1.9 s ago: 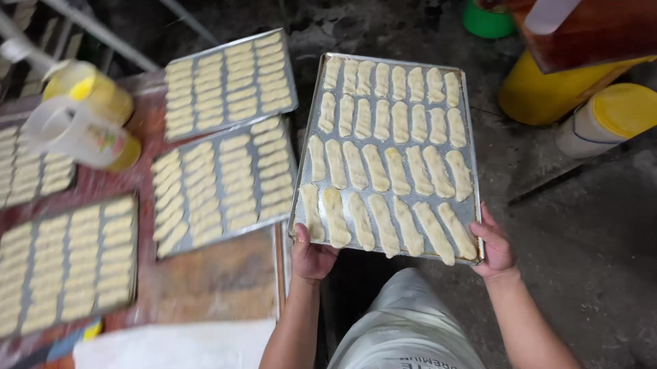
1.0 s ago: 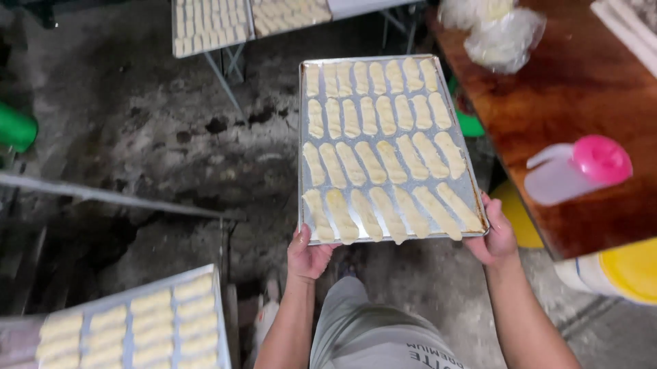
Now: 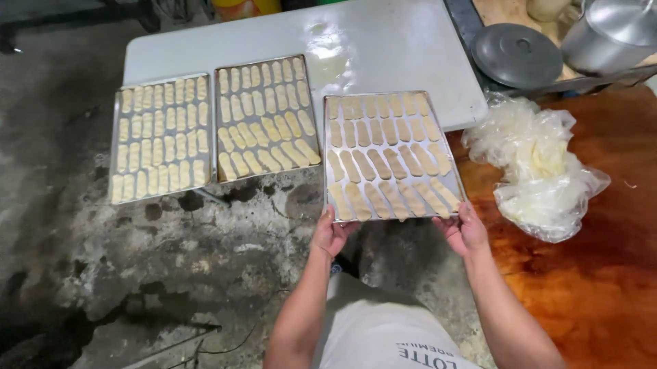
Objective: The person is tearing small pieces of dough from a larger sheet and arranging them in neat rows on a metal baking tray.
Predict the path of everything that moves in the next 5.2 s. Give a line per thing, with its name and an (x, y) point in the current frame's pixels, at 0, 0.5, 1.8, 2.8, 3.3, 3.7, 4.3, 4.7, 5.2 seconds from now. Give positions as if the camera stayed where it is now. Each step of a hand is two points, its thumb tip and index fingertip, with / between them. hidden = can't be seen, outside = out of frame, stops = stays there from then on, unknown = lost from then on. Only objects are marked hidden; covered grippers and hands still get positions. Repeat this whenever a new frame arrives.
baking tray filled with dough strips: (389, 154) (361, 157) hidden hidden hidden hidden hidden hidden hidden
left hand: (330, 202)/(338, 195) (318, 262)/(317, 261) outside (621, 144)/(599, 167) (513, 339)/(504, 346) outside outside outside outside
right hand: (463, 201)/(457, 194) (425, 204)/(424, 202) outside (609, 137)/(589, 158) (486, 330)/(483, 346) outside outside outside outside

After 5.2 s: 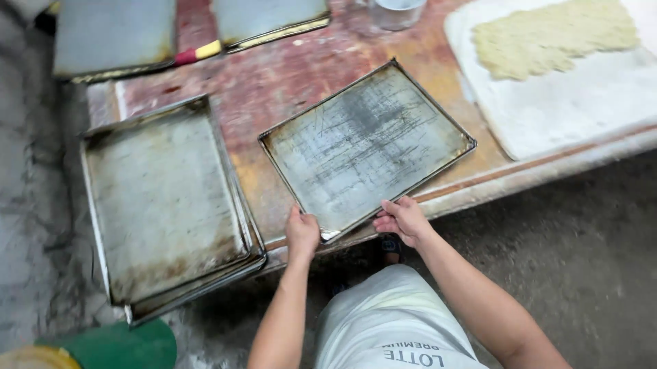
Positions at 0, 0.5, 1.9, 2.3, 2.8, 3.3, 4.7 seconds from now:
scratched metal baking tray: (366, 147) (390, 130) stops
round metal cup: (397, 10) (397, 10) (397, 10) (397, 10) (397, 10) outside (418, 14)
left hand: (304, 214)/(300, 205) (354, 194)/(351, 183) (540, 94)/(532, 92) (572, 116)/(571, 111) (547, 97)/(538, 89) (422, 20)/(401, 8) (534, 116)/(532, 105)
right hand: (384, 204)/(385, 206) (437, 188)/(441, 177) (564, 67)/(560, 62) (588, 109)/(580, 104) (584, 85)/(585, 74) (538, 103)/(531, 94) (574, 88)/(571, 77)

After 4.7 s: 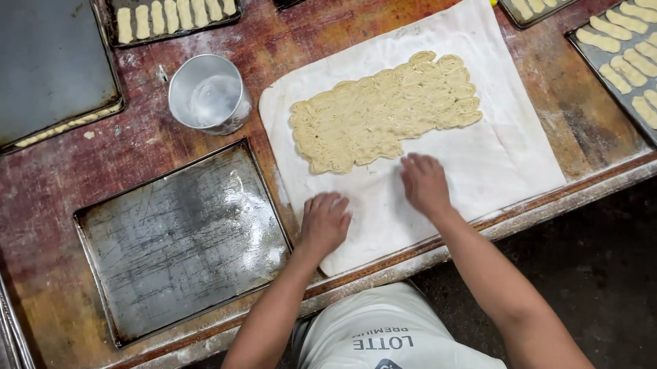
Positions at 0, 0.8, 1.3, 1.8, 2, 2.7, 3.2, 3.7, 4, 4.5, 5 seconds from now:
small dough piece: hidden (425, 157) (318, 219) (271, 263) (273, 262) (267, 269) (263, 275) stops
small dough piece: hidden hidden hidden hidden hidden hidden hidden hidden (363, 153) (377, 182) (263, 244)
left hand: (349, 214)/(348, 200) (382, 158)/(383, 149) (314, 216)/(313, 208) (260, 271)/(258, 261) (270, 268)/(269, 258) (270, 287)/(262, 264) (275, 299)/(258, 268) (348, 184)/(343, 171) (354, 155)/(355, 147) (316, 185)/(316, 174) (255, 256)/(251, 241)
right hand: (402, 172)/(401, 159) (432, 161)/(431, 159) (320, 226)/(313, 207) (285, 255)/(280, 242) (277, 264)/(276, 251) (279, 289)/(268, 260) (275, 298)/(274, 261) (371, 161)/(370, 155) (370, 162)/(371, 162) (380, 187)/(379, 184) (286, 238)/(281, 227)

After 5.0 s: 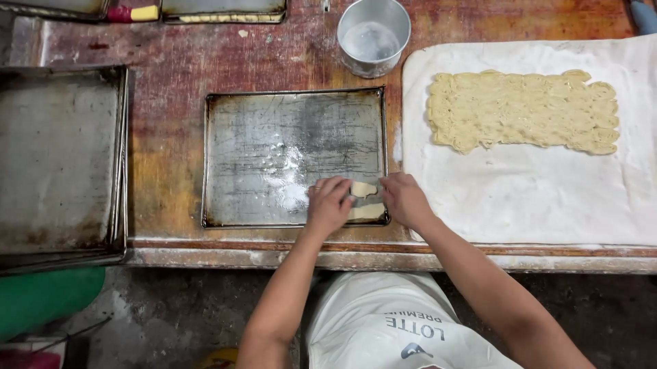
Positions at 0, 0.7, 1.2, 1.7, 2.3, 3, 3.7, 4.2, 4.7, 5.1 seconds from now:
small dough piece: hidden hidden hidden (449, 145) (490, 180) (365, 178) (358, 179) (367, 175) (360, 175) (360, 175)
small dough piece: hidden hidden hidden hidden hidden hidden hidden hidden (426, 168) (355, 160)
left hand: (352, 197)/(352, 183) (355, 197)/(352, 195) (371, 219)/(357, 194) (448, 149)/(450, 140) (442, 145)/(444, 137) (360, 184)/(358, 173) (361, 186)/(357, 166) (372, 183)/(357, 159) (425, 132)/(429, 125) (326, 145)/(327, 140)
right hand: (383, 192)/(381, 181) (370, 194)/(367, 191) (362, 219)/(369, 191) (456, 152)/(456, 143) (492, 183)/(495, 181) (367, 179)/(369, 170) (361, 194)/(359, 171) (409, 173)/(409, 150) (427, 173)/(428, 174) (371, 158)/(370, 156)

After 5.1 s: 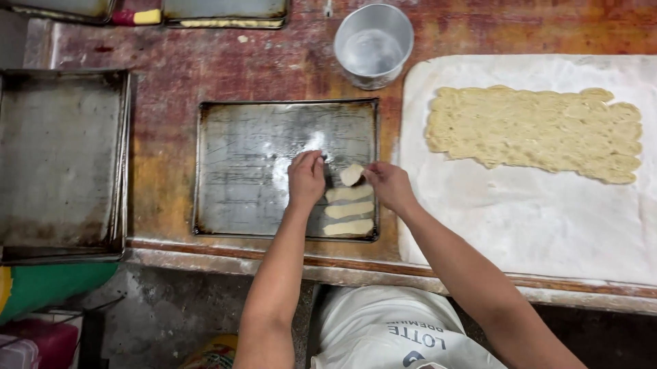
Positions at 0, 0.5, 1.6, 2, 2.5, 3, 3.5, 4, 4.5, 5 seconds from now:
small dough piece: hidden hidden hidden hidden (599, 201) (438, 157) (354, 160) (346, 162) (337, 165) (345, 164)
left hand: (320, 159)/(322, 153) (347, 183)/(344, 175) (362, 196)/(349, 167) (530, 191)/(531, 173) (587, 174)/(595, 169) (442, 161)/(438, 148) (346, 165)/(346, 155) (359, 182)/(348, 158) (405, 178)/(391, 147) (592, 176)/(598, 163)
right hand: (366, 174)/(366, 172) (353, 180)/(355, 175) (366, 204)/(369, 168) (577, 199)/(584, 188) (604, 209)/(605, 208) (458, 164)/(456, 161) (353, 164)/(355, 151) (356, 184)/(350, 155) (420, 185)/(431, 153) (601, 172)/(599, 165)

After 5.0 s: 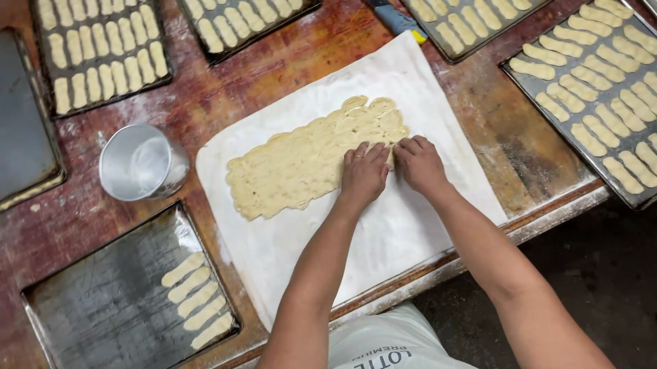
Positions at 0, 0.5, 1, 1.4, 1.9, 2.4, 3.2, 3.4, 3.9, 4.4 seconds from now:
small dough piece: hidden (419, 162) (195, 242) (184, 243) (187, 244) (179, 247) (174, 251) stops
small dough piece: hidden hidden hidden hidden hidden hidden hidden (389, 165) (430, 165) (356, 180)
left hand: (388, 166)/(389, 151) (371, 179)/(370, 166) (198, 250)/(187, 240) (175, 256)/(170, 244) (174, 254)/(173, 250) (171, 277)/(161, 253) (340, 204)/(333, 187) (354, 186)/(351, 175) (371, 170)/(374, 159) (356, 189)/(351, 169)
right hand: (399, 156)/(395, 150) (423, 166)/(422, 163) (199, 245)/(199, 242) (189, 248)/(181, 233) (190, 244)/(191, 241) (189, 273)/(179, 245) (372, 202)/(371, 186) (394, 180)/(392, 172) (429, 170)/(429, 171) (364, 184)/(363, 175)

